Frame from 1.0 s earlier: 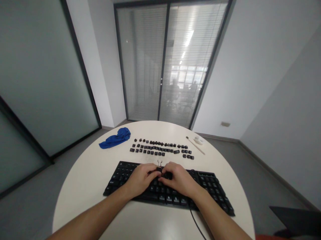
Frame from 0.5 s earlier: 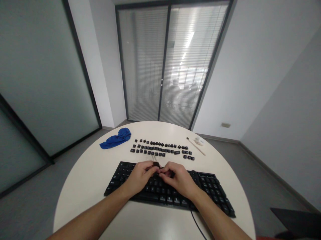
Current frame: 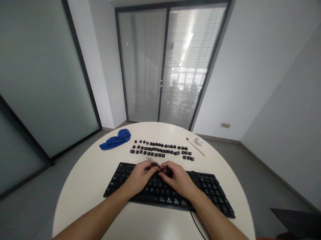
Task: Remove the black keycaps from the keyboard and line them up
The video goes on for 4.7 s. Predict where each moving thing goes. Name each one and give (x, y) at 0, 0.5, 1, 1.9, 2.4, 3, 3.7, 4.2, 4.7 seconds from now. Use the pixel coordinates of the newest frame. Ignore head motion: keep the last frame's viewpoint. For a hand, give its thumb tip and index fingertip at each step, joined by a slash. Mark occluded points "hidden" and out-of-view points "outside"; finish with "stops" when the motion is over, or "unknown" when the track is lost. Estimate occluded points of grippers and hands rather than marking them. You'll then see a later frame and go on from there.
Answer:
black keyboard: (168, 188) (168, 188) (168, 188) (168, 188) (168, 188) (165, 188) (159, 185) stops
black keycap: (161, 170) (162, 168) (171, 160) (168, 157) stops
left hand: (158, 167)/(161, 168) (159, 168)/(163, 169) (159, 168)/(162, 169) (159, 169)/(162, 170) (159, 169)/(162, 170) (158, 168)/(160, 170) (156, 165)/(154, 171) (159, 172)/(157, 178) (158, 172)/(158, 177)
right hand: (161, 174)/(160, 169) (162, 170)/(160, 167) (171, 163)/(169, 159) (170, 158)/(168, 156) (169, 157)/(167, 153) (172, 191)/(165, 174) (161, 187)/(157, 172) (162, 187)/(157, 174) (159, 182)/(157, 177)

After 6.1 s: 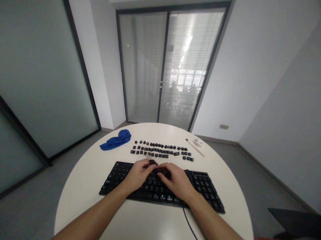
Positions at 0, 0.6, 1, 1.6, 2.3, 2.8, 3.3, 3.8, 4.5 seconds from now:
black wire keycap puller: (152, 163) (153, 166) (153, 167) (155, 168) (155, 168) (155, 167) (155, 166) (157, 168) (158, 170)
black keycap: (159, 169) (163, 167) (166, 163) (173, 162) (170, 156) stops
left hand: (156, 165)/(159, 165) (157, 167)/(162, 169) (158, 170)/(163, 171) (159, 171)/(163, 172) (159, 171)/(163, 172) (158, 170)/(162, 171) (159, 169)/(160, 173) (160, 171)/(158, 177) (160, 173)/(158, 178)
right hand: (160, 174)/(158, 169) (162, 170)/(158, 166) (167, 163)/(164, 161) (175, 162)/(172, 162) (172, 156)/(171, 156) (174, 156)/(173, 156) (173, 192)/(168, 172) (168, 193)/(165, 173) (160, 182)/(161, 177)

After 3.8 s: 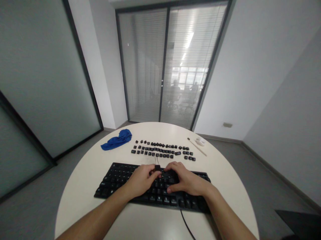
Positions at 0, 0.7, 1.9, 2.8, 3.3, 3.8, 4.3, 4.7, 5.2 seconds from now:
black keycap: hidden hidden (159, 173) (162, 169) (168, 164) (178, 158) (176, 156) (174, 156) (172, 156)
left hand: (160, 171)/(159, 178) (160, 173)/(159, 178) (158, 168)/(159, 173) (159, 169)/(163, 170) (159, 171)/(164, 172) stops
right hand: (169, 193)/(165, 173) (160, 183)/(161, 177) (158, 175)/(158, 175) (162, 173)/(158, 168) (170, 164)/(165, 162) (181, 159)/(177, 156) (178, 157)/(175, 155) (176, 157)/(174, 155) (175, 157)/(173, 155)

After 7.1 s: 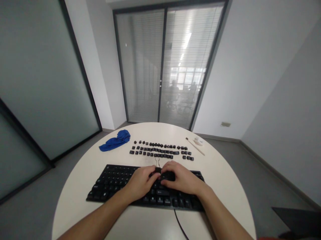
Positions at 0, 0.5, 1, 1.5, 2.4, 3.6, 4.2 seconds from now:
black keycap: hidden hidden hidden (161, 170) (164, 165) (176, 158) (175, 158)
left hand: (159, 174)/(157, 180) (159, 174)/(158, 182) (159, 174)/(160, 180) (157, 167)/(159, 169) (159, 174)/(164, 175) stops
right hand: (163, 184)/(161, 177) (158, 183)/(162, 181) (157, 181)/(161, 180) (161, 175)/(158, 171) (166, 166)/(163, 166) (180, 159)/(176, 156) (181, 154)/(178, 152)

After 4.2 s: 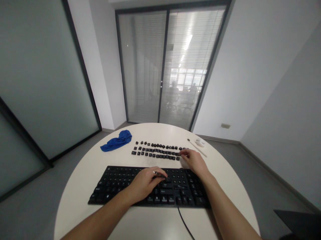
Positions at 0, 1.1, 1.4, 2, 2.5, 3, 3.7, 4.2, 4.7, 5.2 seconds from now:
black wire keycap puller: (159, 175) (158, 175) (158, 171) (156, 166) (159, 167) (159, 167) (164, 172) (163, 173) (163, 172) (163, 170)
left hand: (163, 177)/(168, 178) (162, 178)/(167, 178) (162, 173)/(166, 174) (159, 169)/(159, 175) (160, 171)/(159, 177) (161, 171)/(161, 179) (165, 174)/(163, 181) (165, 175)/(165, 182) (164, 175)/(162, 182) (162, 172)/(160, 178)
right hand: (183, 156)/(180, 154) (189, 160)/(185, 157) (187, 158)/(185, 155) (168, 184)/(164, 172) (167, 185)/(162, 173) (166, 185)/(162, 174) (167, 185)/(167, 180) (166, 185)/(165, 180) (166, 185)/(165, 180) (168, 168)/(165, 157)

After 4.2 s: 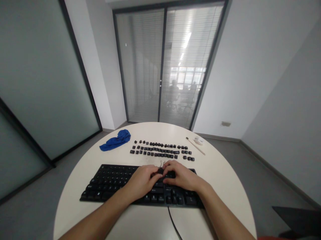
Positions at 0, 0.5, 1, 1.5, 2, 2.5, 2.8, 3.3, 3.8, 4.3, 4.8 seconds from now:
black wire keycap puller: (160, 171) (160, 170) (160, 168) (158, 163) (154, 164) (156, 164) (156, 165) (158, 167) (157, 166) (160, 170) (160, 169)
left hand: (162, 173)/(162, 180) (161, 173)/(159, 180) (160, 170)/(157, 176) (155, 166)/(155, 159) (154, 162)/(156, 157) (158, 167)/(160, 161) (160, 170)/(162, 163) (162, 171)/(165, 167) (162, 169)/(163, 167) (164, 177)/(166, 176) (162, 173)/(166, 172)
right hand: (164, 183)/(163, 178) (164, 182)/(163, 178) (165, 166)/(163, 155) (164, 161)/(165, 164) (161, 167)/(160, 170) (164, 179)/(161, 176) stops

